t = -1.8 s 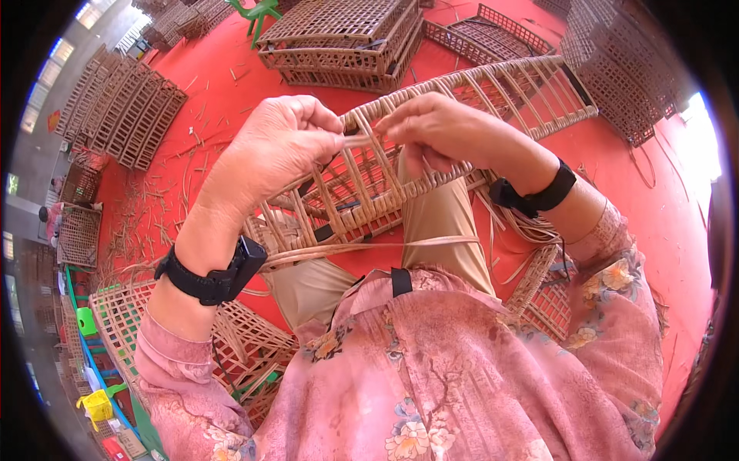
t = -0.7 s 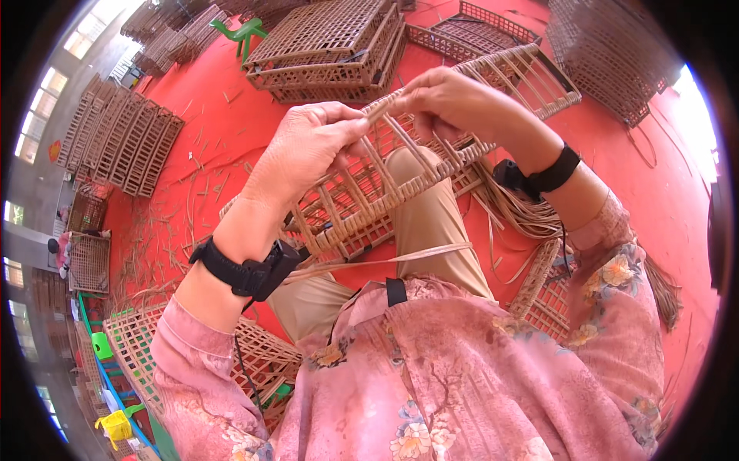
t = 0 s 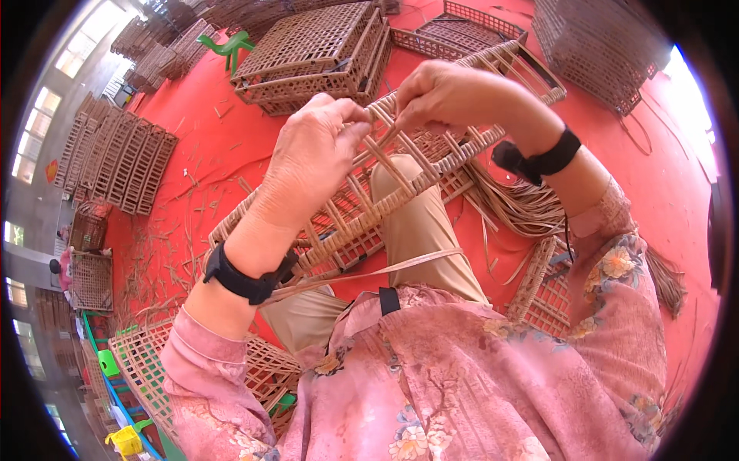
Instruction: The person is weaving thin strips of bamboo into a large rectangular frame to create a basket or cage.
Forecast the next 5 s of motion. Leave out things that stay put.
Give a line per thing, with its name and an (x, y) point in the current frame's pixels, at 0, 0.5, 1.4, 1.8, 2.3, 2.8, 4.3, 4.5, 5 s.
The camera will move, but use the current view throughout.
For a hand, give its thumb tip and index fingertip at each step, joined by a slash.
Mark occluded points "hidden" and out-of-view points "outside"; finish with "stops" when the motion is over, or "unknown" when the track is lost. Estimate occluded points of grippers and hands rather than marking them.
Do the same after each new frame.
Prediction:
rectangular woven basket frame: (369, 179) (394, 169) (421, 153) (421, 153) (435, 147) (439, 141) (441, 137) (441, 140) (395, 165)
thin bamboo strip: (387, 136) (408, 121) (451, 82) (449, 100) (477, 73) (475, 82) (499, 65) (502, 65) (439, 112)
left hand: (366, 130)/(360, 123) (394, 120)/(387, 123) (446, 85)/(442, 90) (445, 97)/(435, 95) (454, 70)/(435, 71) (472, 70)/(465, 72) (504, 65)/(495, 63) (502, 65)/(494, 63) (363, 27)/(351, 26)
right hand: (405, 129)/(419, 132) (432, 114)/(428, 125) (465, 68)/(455, 69) (463, 93)/(440, 79) (490, 51)/(483, 35) (496, 63)/(484, 64) (518, 68)/(502, 71) (508, 64)/(498, 59) (553, 28)/(551, 21)

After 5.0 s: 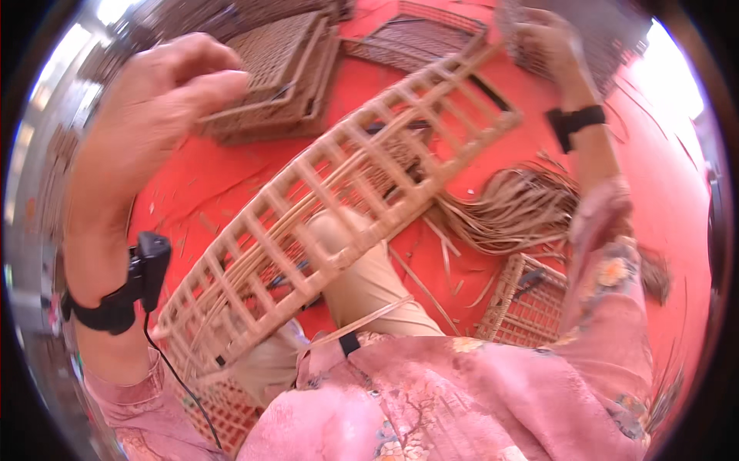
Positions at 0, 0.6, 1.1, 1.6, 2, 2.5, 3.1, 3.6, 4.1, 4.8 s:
rectangular woven basket frame: (341, 202) (359, 194) (306, 230) (307, 225) (313, 228) (344, 244) (346, 252) (331, 257) (333, 246) (325, 249)
thin bamboo strip: (387, 136) (335, 184) (282, 220) (286, 208) (294, 212) (339, 222) (329, 234) (294, 247) (293, 235) (283, 237)
left hand: (239, 89)/(234, 84) (142, 332)/(147, 326) (172, 331)/(172, 321) (174, 320)/(170, 312) (177, 321)/(174, 317) (189, 342)/(189, 341) (190, 347)/(192, 344) (165, 341)/(166, 332) (171, 347)/(174, 351) (166, 338)/(179, 346)
right hand: (523, 25)/(520, 15) (559, 60)/(543, 68) (537, 68)/(523, 72) (539, 54)/(528, 52) (543, 48)/(533, 46) (543, 63)/(535, 66) (549, 62)/(541, 61) (551, 64)/(538, 59) (548, 59)/(535, 56) (544, 67)/(532, 62)

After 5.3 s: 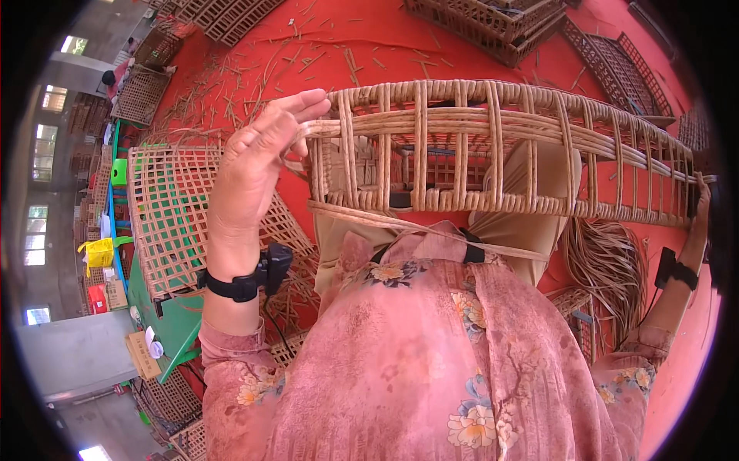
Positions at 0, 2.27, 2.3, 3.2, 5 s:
rectangular woven basket frame: (508, 150) (512, 146) (512, 146) (512, 142) (523, 136)
thin bamboo strip: (476, 118) (480, 115) (480, 115) (514, 132) (520, 125)
left hand: (295, 120)/(317, 129) (332, 138)/(334, 127) (333, 139)/(333, 129) (317, 174)/(318, 161) (383, 145)/(396, 117)
right hand: (698, 186)/(694, 175) (701, 187)/(698, 170) (701, 186)/(697, 170) (701, 177)/(694, 160) (698, 165)/(695, 157)

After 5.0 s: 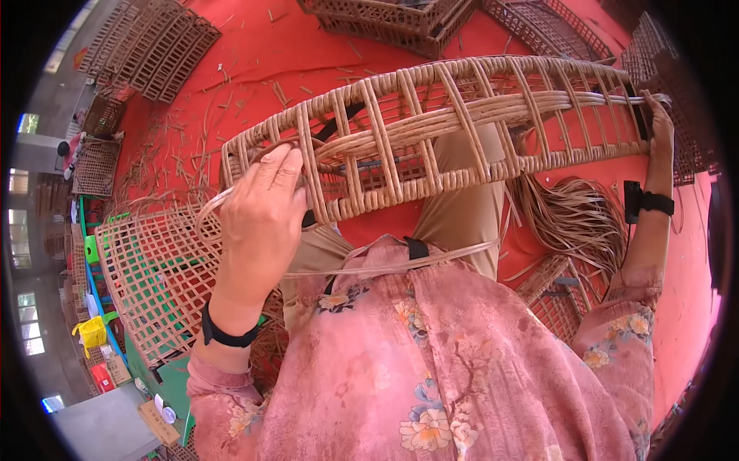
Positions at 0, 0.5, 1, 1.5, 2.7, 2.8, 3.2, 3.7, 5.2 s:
rectangular woven basket frame: (445, 129) (451, 129) (457, 127) (460, 122) (501, 118) (508, 116) (502, 120) (492, 115) (477, 111)
thin bamboo strip: (439, 119) (443, 117) (464, 115) (468, 108) (523, 112) (541, 107) (532, 108) (505, 107) (478, 103)
left hand: (294, 186)/(298, 156) (354, 152)/(340, 142) (358, 182)/(354, 170) (353, 171)/(355, 130) (332, 185)/(348, 169) (333, 176)/(349, 162) (332, 173)/(348, 161) (334, 171)/(351, 155) (350, 152)/(358, 129)

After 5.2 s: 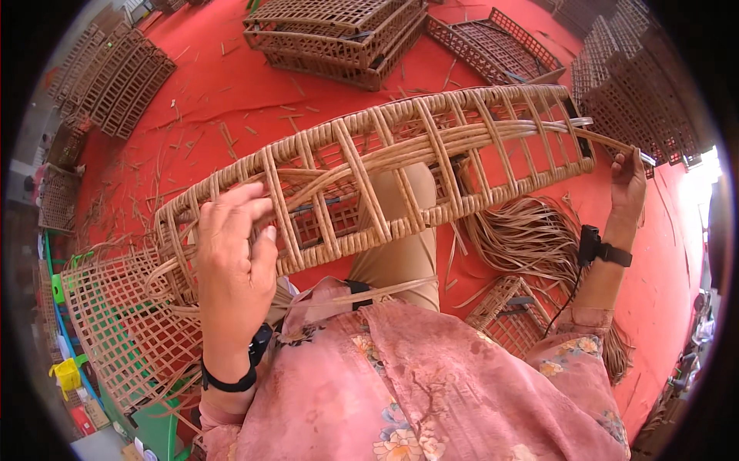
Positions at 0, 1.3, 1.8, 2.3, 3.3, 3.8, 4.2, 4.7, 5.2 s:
rectangular woven basket frame: (387, 173) (382, 171) (396, 169) (392, 161) (396, 149) (414, 162) (403, 166) (361, 158) (357, 166)
thin bamboo strip: (398, 154) (400, 158) (404, 155) (406, 143) (422, 120) (418, 109) (400, 107) (300, 164) (344, 148)
left hand: (259, 232)/(266, 207) (344, 188)/(340, 180) (344, 177)/(356, 157) (386, 171)/(368, 162) (378, 201)/(368, 156) (397, 215)/(372, 157) (400, 217)/(380, 160) (159, 254)/(151, 242) (177, 232)/(171, 217)
right hand: (636, 152)/(631, 149) (596, 114)/(591, 103) (586, 99)/(588, 91) (584, 96)/(587, 88) (576, 64)/(577, 59) (600, 93)/(584, 92) (603, 127)/(599, 132) (634, 108)/(626, 106) (599, 98)/(596, 97)

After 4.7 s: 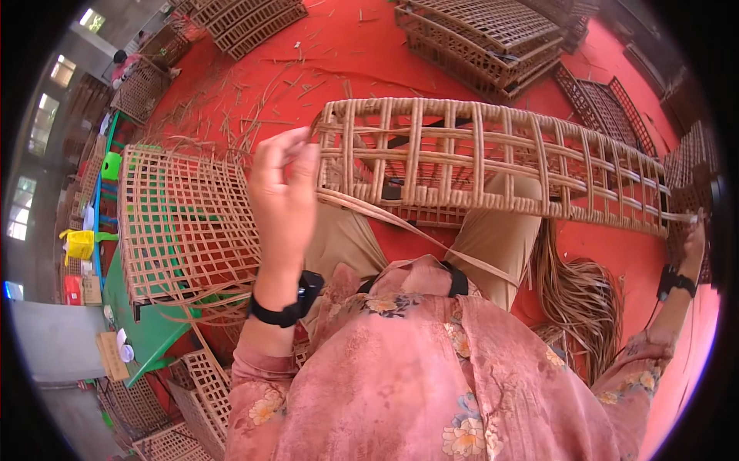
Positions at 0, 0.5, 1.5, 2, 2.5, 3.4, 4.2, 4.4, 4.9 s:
rectangular woven basket frame: (497, 161) (499, 165) (403, 167) (368, 166) (370, 169) (364, 162) (364, 160) (364, 160) (377, 159)
thin bamboo strip: (491, 138) (498, 145) (335, 131) (332, 142) (339, 136) (349, 114) (347, 130) stops
left hand: (313, 149)/(304, 135) (334, 141)/(338, 123) (316, 119)/(317, 118) (344, 135)/(345, 124) (345, 133)/(352, 131) (341, 118)/(346, 118) (320, 114)/(333, 110) (306, 104)/(322, 101) (288, 113)/(304, 110)
right hand: (700, 212)/(694, 208) (678, 190)/(676, 189) (380, 141)/(387, 135) (353, 138)/(342, 117) (358, 123)/(341, 113) (342, 103)/(339, 101) (362, 98)/(359, 86) (395, 104)/(389, 87) (429, 125)/(418, 104)

